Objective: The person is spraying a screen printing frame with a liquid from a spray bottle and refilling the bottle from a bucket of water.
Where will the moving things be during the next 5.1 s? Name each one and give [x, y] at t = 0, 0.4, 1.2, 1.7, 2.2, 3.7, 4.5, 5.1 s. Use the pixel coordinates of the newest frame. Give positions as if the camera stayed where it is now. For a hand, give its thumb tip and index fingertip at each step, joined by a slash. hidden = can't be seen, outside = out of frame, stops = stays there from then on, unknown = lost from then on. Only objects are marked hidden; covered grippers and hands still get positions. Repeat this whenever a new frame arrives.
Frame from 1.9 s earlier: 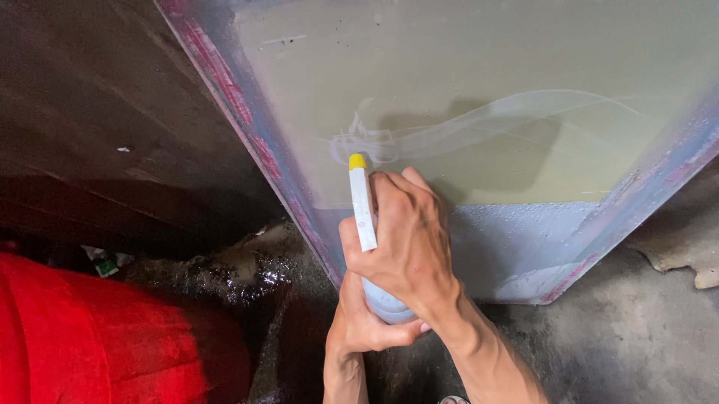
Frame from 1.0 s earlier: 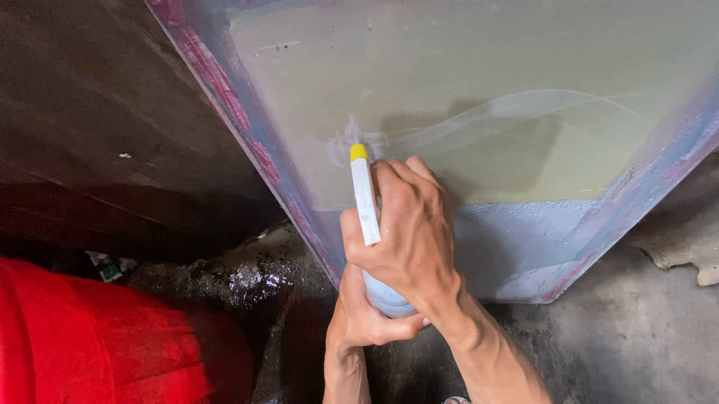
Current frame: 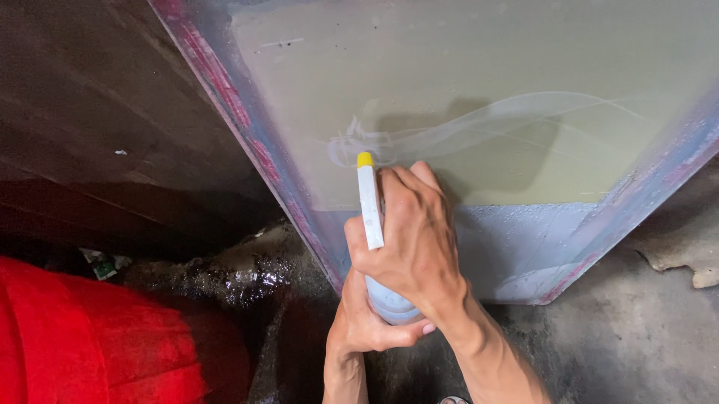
white and yellow trigger spray head: [370, 201] [363, 204] [375, 202] [375, 201] [377, 202] [371, 215] [369, 213] [359, 214]
right hand: [369, 219]/[381, 216] [362, 221]/[380, 223] [372, 219]/[389, 221] [375, 217]/[386, 215] [376, 218]/[387, 217] [369, 231]/[386, 231] [369, 232]/[382, 225] [359, 232]/[375, 231]

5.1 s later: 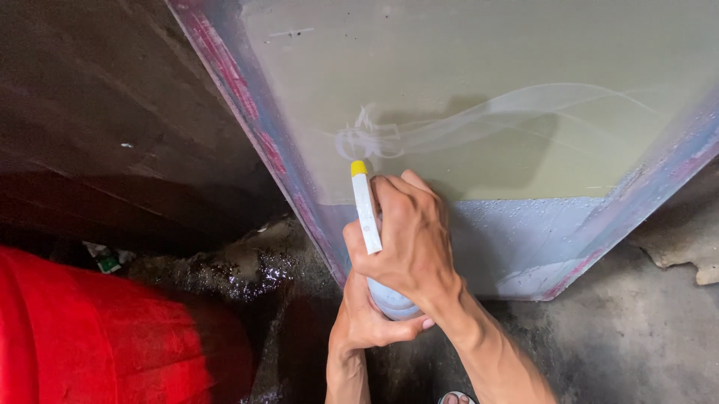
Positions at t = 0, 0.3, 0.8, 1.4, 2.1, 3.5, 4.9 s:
translucent white spray bottle: [390, 293] [389, 293] [389, 291] [402, 299] [412, 300] [417, 299] [394, 319]
white and yellow trigger spray head: [365, 206] [364, 209] [364, 204] [384, 211] [397, 209] [403, 210] [339, 269]
left hand: [429, 315]/[411, 261] [428, 314]/[405, 251] [426, 313]/[409, 264] [437, 326]/[423, 263] [444, 325]/[426, 267] [451, 325]/[440, 282] [411, 371]/[380, 263]
right hand: [366, 225]/[381, 223] [363, 227]/[380, 226] [365, 223]/[378, 216] [378, 230]/[393, 223] [394, 228]/[410, 224] [400, 233]/[416, 226] [385, 380]/[409, 235]

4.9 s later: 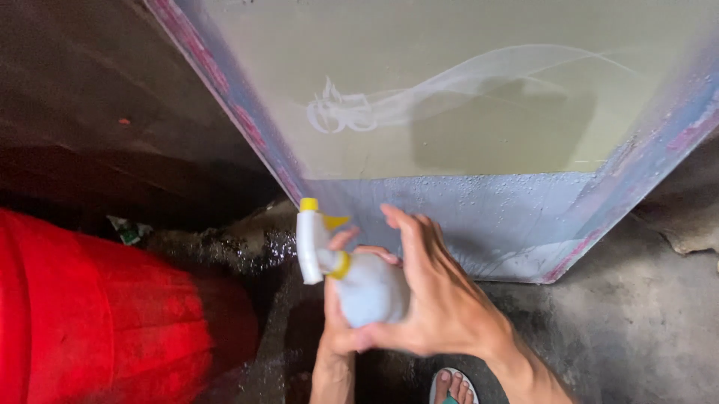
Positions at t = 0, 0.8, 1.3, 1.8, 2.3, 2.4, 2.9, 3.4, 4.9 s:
translucent white spray bottle: [366, 290] [347, 282] [343, 278] [345, 276] [361, 282] stops
white and yellow trigger spray head: [313, 240] [324, 200] [323, 194] [323, 190] [346, 192] [348, 192] [352, 191] [352, 192] [342, 190]
left hand: [371, 336]/[356, 236] [346, 224]/[357, 213] [344, 218]/[357, 193] [341, 214]/[355, 184] [365, 220]/[374, 187] [365, 215]/[372, 203] [371, 219]/[377, 201] [372, 217]/[375, 201] [362, 217]/[362, 197]
right hand: [357, 347]/[387, 209] [331, 336]/[373, 253] [326, 331]/[364, 243] [332, 328]/[363, 237] [342, 325]/[372, 242] [344, 324]/[378, 237] [346, 326]/[377, 243] [348, 325]/[377, 244] [350, 328]/[370, 247]

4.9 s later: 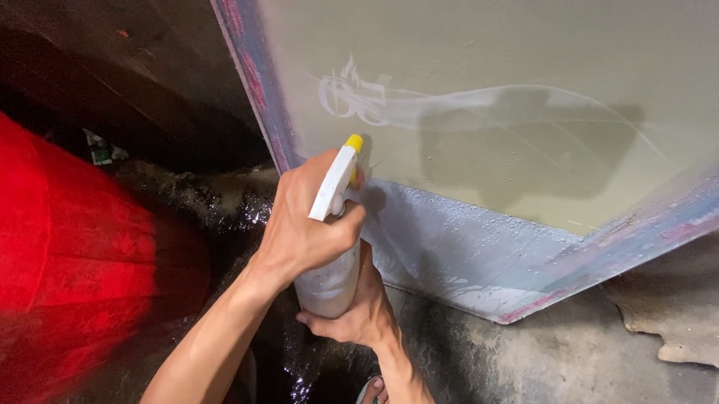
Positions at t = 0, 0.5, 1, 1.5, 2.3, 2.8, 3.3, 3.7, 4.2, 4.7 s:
translucent white spray bottle: [329, 278] [330, 272] [319, 263] [314, 259] [336, 275] [334, 265] [334, 270] [334, 281] [349, 281] [350, 280]
white and yellow trigger spray head: [337, 178] [332, 171] [317, 167] [307, 161] [336, 171] [328, 162] [335, 166] [327, 179] [353, 180] [348, 174]
left hand: [349, 212]/[356, 192] [346, 202]/[348, 196] [333, 197]/[330, 195] [327, 191]/[335, 175] [348, 204]/[355, 182] [338, 197]/[347, 185] [345, 197]/[351, 188] [343, 209]/[337, 201] [366, 211]/[366, 198] [361, 207]/[366, 192]
right hand: [303, 317]/[348, 241] [304, 310]/[349, 234] [295, 307]/[339, 225] [292, 306]/[338, 221] [322, 323]/[354, 242] [319, 317]/[352, 236] [318, 316]/[351, 238] [316, 324]/[352, 244] [328, 320]/[366, 247] [331, 326]/[366, 246]

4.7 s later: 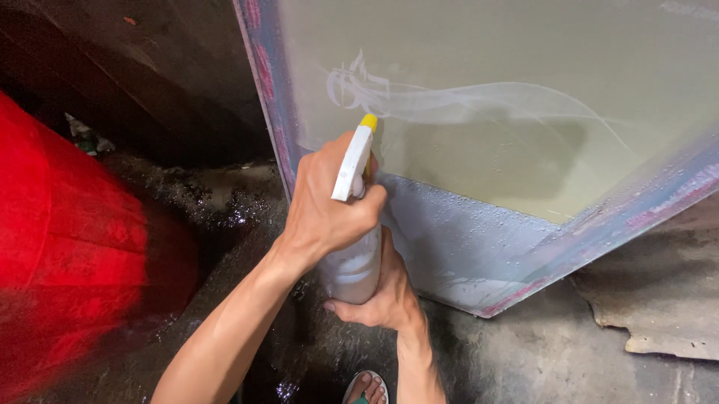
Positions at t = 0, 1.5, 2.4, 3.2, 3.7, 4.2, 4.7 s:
translucent white spray bottle: [352, 263] [335, 248] [339, 243] [347, 248] [347, 248] [345, 251] [340, 260]
white and yellow trigger spray head: [355, 159] [330, 146] [344, 134] [353, 142] [357, 142] [345, 146] [341, 156]
left hand: [366, 190]/[371, 177] [344, 177]/[348, 167] [355, 168]/[361, 162] [362, 176]/[368, 167] [368, 178]/[378, 163] [356, 178]/[363, 169] [354, 188]/[365, 168]
right hand: [331, 309]/[364, 234] [323, 300]/[352, 220] [320, 303]/[356, 223] [324, 304]/[362, 223] [329, 307]/[365, 231] [323, 305]/[358, 224] [322, 310]/[356, 228]

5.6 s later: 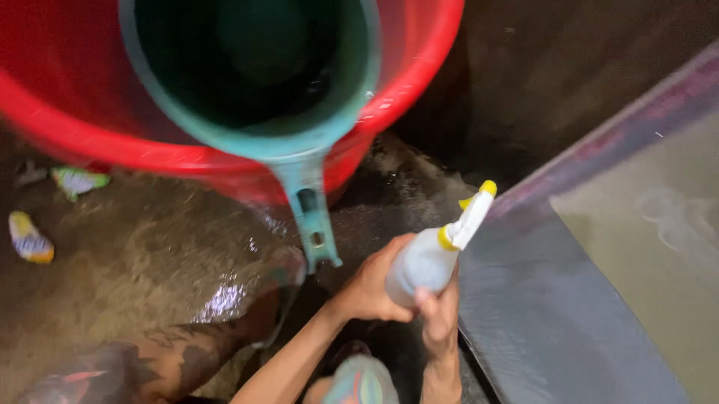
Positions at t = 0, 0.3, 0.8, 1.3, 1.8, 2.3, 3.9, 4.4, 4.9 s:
translucent white spray bottle: [424, 267] [433, 256] [352, 251] [338, 291] [278, 274] [244, 231] [249, 224] [252, 232] [273, 244]
white and yellow trigger spray head: [471, 215] [501, 236] [420, 262] [371, 297] [340, 288] [359, 324] stops
left hand: [411, 312]/[419, 238] [421, 284]/[416, 225] [300, 280]/[359, 223] [297, 309]/[362, 279] [246, 288]/[296, 268] [239, 251]/[258, 207] [233, 249]/[261, 209] [241, 255]/[269, 219] [259, 267]/[288, 231]
right hand: [421, 290]/[440, 243] [461, 225]/[445, 221] [411, 260]/[447, 245] [347, 302]/[384, 317] [327, 283]/[354, 272] [348, 333]/[378, 351] unknown

